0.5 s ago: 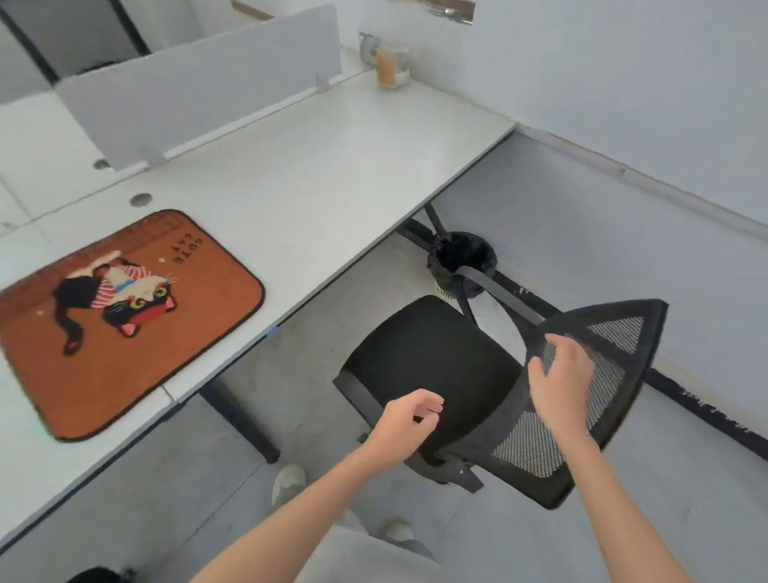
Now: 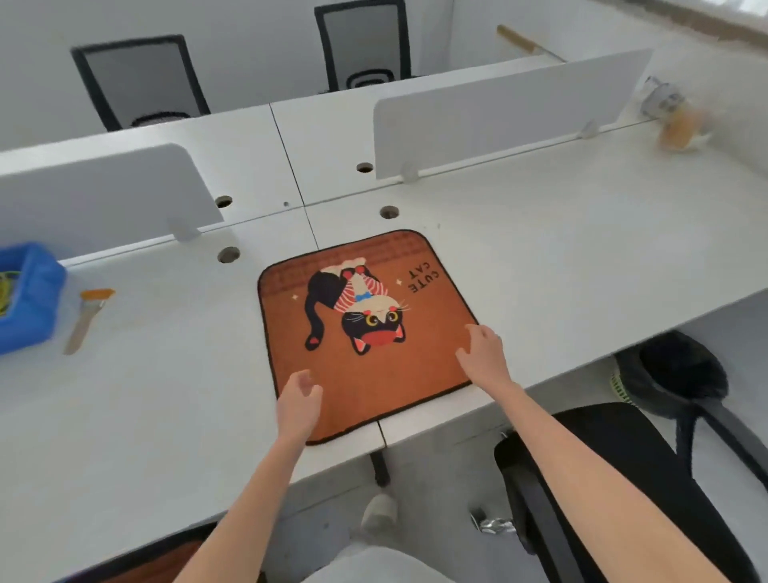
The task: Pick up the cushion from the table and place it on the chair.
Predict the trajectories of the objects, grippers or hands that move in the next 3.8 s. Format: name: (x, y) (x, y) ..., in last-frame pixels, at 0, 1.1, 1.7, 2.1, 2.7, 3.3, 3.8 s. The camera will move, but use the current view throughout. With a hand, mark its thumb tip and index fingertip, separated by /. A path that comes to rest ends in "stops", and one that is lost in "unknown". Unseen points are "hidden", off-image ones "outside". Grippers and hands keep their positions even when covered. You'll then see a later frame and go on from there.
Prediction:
orange cushion with cat print: (366, 327) (555, 385) (679, 492) (627, 491) (620, 497) (622, 489) (619, 488)
left hand: (314, 386)/(309, 371) (476, 344)/(470, 346) (583, 483)/(585, 482) (553, 475)/(553, 477) (545, 434)/(539, 419) (537, 459)/(552, 439) (561, 475)/(568, 466)
right hand: (462, 347)/(466, 325) (683, 411)/(684, 389) outside (643, 519)/(662, 511) outside (635, 566)/(677, 578) (623, 551)/(645, 560)

